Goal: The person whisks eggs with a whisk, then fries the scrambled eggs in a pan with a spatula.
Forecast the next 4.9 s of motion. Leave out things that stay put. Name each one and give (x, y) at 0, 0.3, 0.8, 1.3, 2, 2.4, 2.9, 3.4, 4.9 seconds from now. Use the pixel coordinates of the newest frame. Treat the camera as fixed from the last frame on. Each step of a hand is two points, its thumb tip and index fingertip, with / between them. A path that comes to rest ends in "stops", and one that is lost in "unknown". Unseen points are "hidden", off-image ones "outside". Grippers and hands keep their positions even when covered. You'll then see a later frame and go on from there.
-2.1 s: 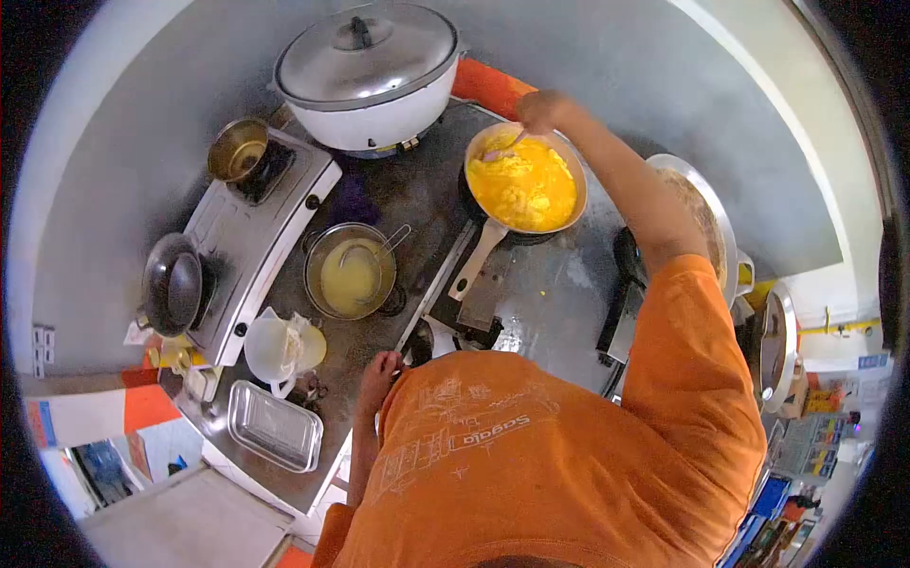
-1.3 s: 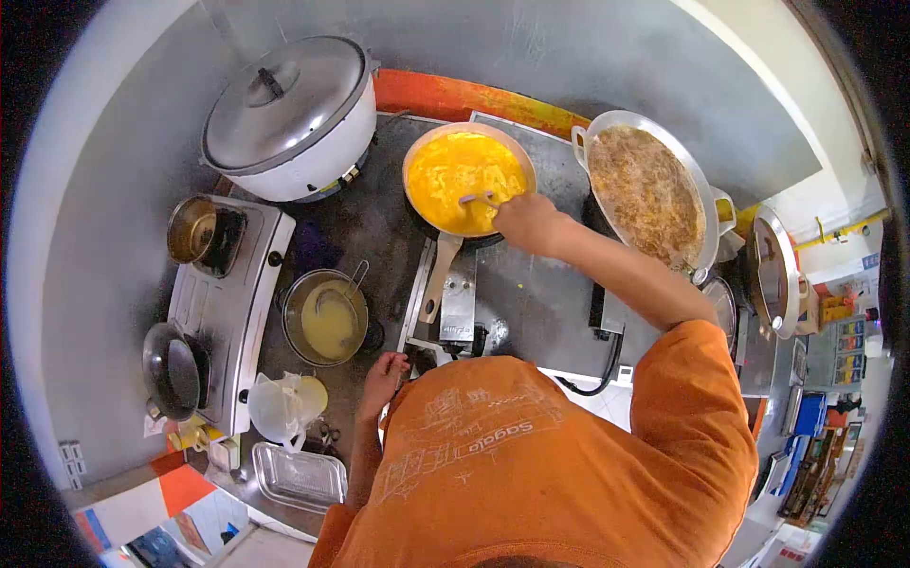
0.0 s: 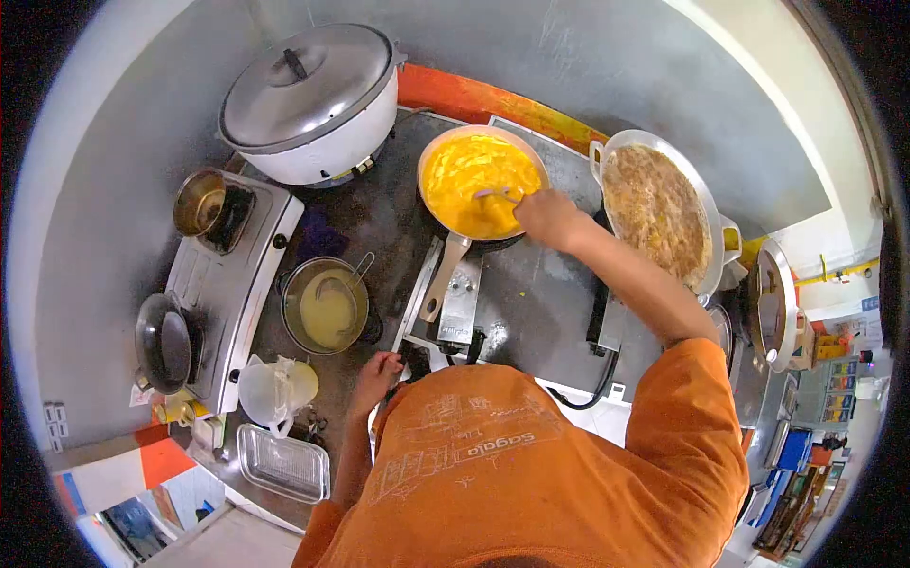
lilac silicone spatula: (499, 193) (484, 163) (514, 187) (488, 203) (506, 175) (512, 222) (486, 167) (502, 173) (471, 204)
left hand: (394, 360)/(396, 360) (389, 366)/(391, 367) (394, 358)/(397, 359) (404, 358)/(402, 356) (392, 362)/(397, 363) (393, 359)/(398, 361) (388, 361)/(393, 361) (383, 359)/(383, 358) (389, 383)/(390, 376)
right hand: (531, 219)/(535, 220) (508, 175)/(510, 176) (572, 189)/(574, 190) (520, 212)/(518, 209) (555, 171)/(561, 168) (551, 217)/(556, 205) (531, 167)/(531, 160) (564, 167)/(566, 166) (490, 131)/(497, 130)

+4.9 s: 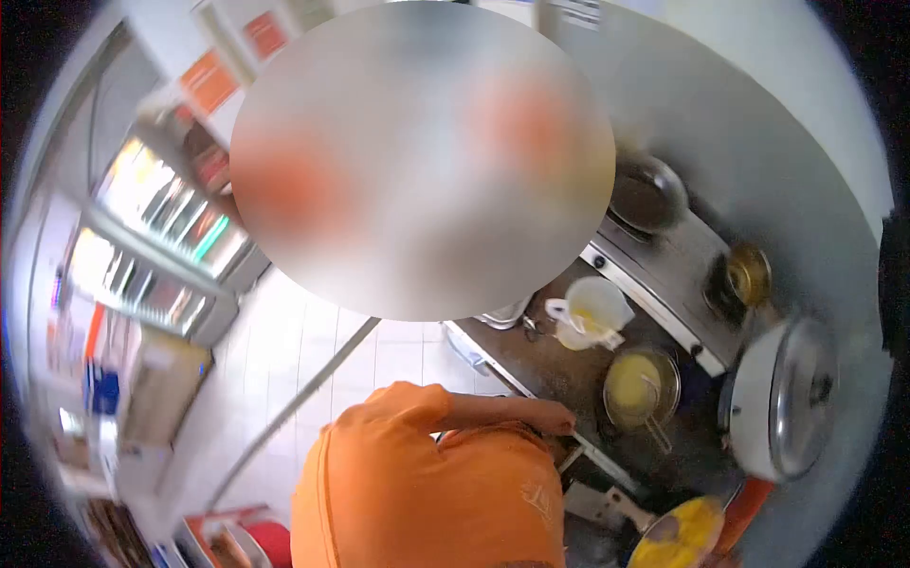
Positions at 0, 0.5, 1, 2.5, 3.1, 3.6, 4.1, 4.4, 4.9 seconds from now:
lilac silicone spatula: (668, 534) hidden hidden (684, 562) outside (672, 559) (699, 546) (709, 551) outside

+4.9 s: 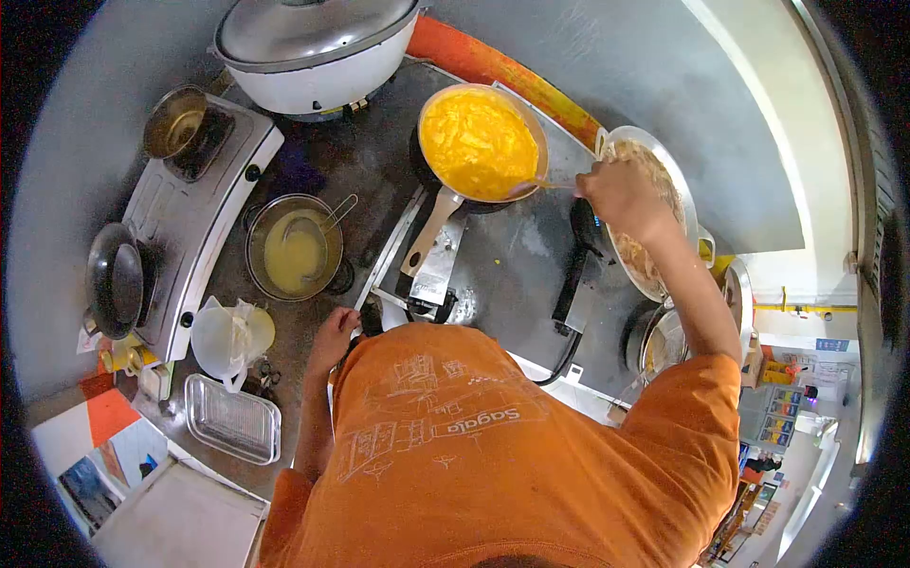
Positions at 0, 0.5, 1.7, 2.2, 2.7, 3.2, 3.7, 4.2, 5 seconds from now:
lilac silicone spatula: (537, 185) (530, 111) (526, 190) (500, 141) (501, 107) (490, 194) (487, 144) (493, 111) (552, 138)
left hand: (354, 315)/(353, 316) (343, 320)/(342, 320) (357, 312)/(354, 311) (358, 309)/(357, 310) (406, 249)/(419, 254) (439, 234)/(442, 248) (406, 242)/(424, 256) (350, 306)/(362, 303) (350, 317)/(357, 313)
right hand: (593, 190)/(598, 191) (577, 114)/(574, 111) (579, 194)/(579, 192) (534, 170)/(535, 172) (548, 111)/(557, 111) (539, 214)/(542, 216) (520, 160)/(522, 160) (523, 108)/(526, 108) (592, 135)/(596, 135)

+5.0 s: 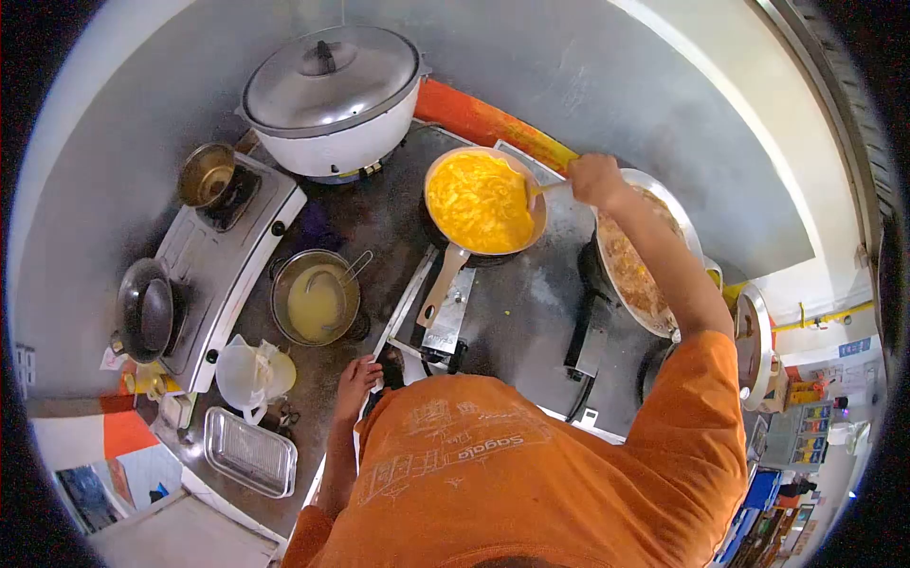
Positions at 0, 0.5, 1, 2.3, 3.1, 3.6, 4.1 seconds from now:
lilac silicone spatula: (542, 189) (473, 161) (486, 220) (517, 181) (532, 174) (477, 187) (516, 223)
left hand: (364, 361)/(372, 358) (341, 395)/(349, 390) (357, 373)/(365, 368) (378, 349)/(389, 350) (368, 382)/(376, 377) (353, 394)/(361, 389) (378, 348)/(385, 346)
right hand: (578, 181)/(582, 181) (526, 138)/(525, 132) (514, 191)/(514, 186) (557, 187)/(561, 185) (561, 168)/(564, 169) (509, 150)/(513, 147) (562, 229)/(560, 222)

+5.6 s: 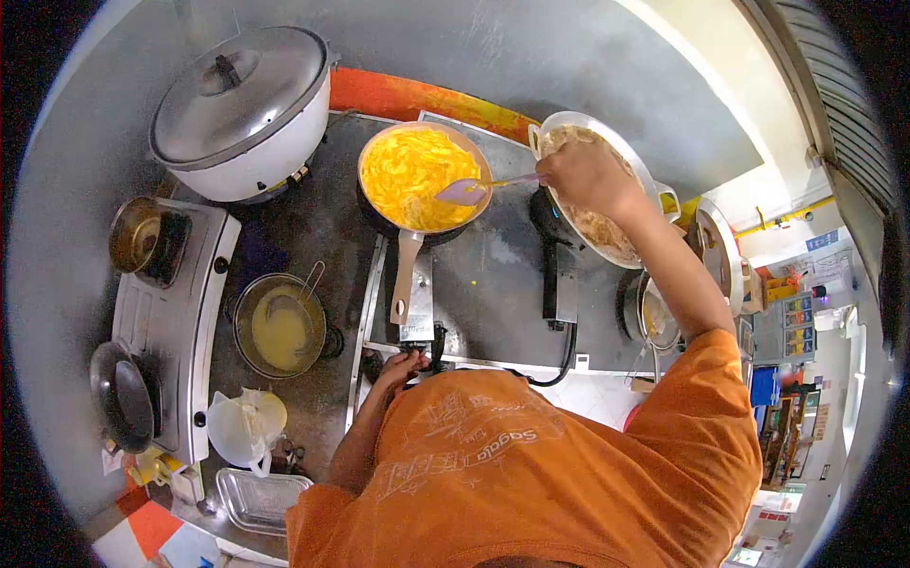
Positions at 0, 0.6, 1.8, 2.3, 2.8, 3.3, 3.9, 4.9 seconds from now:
lilac silicone spatula: (483, 186) (488, 173) (455, 195) stops
right hand: (552, 179)/(556, 176) (561, 169)/(561, 168) (517, 179)/(516, 172) (523, 185)/(522, 176) stops

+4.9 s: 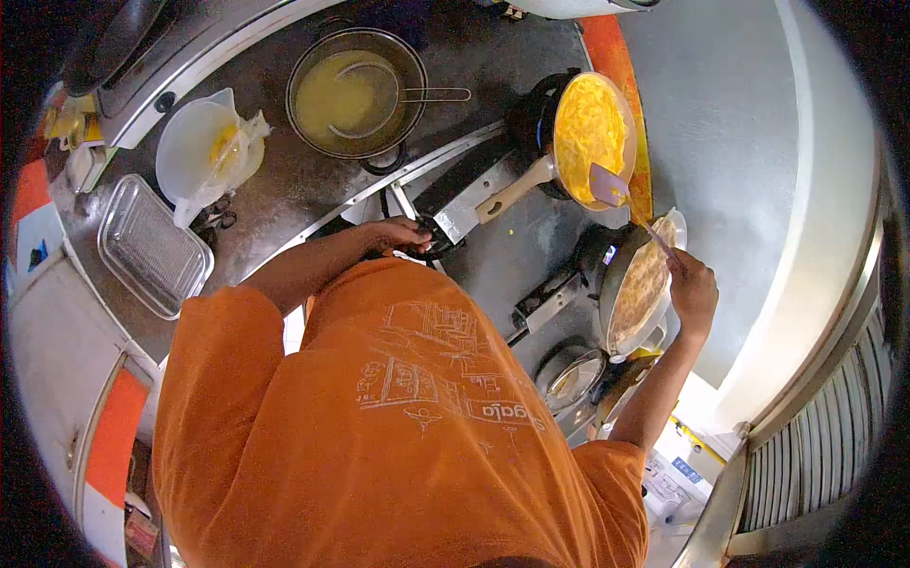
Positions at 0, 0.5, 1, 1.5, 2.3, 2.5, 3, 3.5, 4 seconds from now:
lilac silicone spatula: (628, 203) (628, 202) (629, 201) (630, 204) (610, 213) (600, 195) (625, 154) (665, 171) (633, 111)
left hand: (433, 237)/(423, 249) (433, 237)/(426, 248) (431, 237)/(424, 248) (433, 238)/(426, 248) (429, 238)/(415, 247) (418, 222)/(402, 235) (381, 213)/(370, 228) (374, 217)/(371, 231) (364, 234)/(361, 243)
right hand: (673, 260)/(674, 251) (674, 260)/(675, 250) (673, 260)/(675, 251) (674, 260)/(676, 252) (655, 256)/(655, 246) (640, 242)/(635, 229) (653, 190)/(651, 186) (698, 195)/(698, 194) (666, 134)/(664, 124)

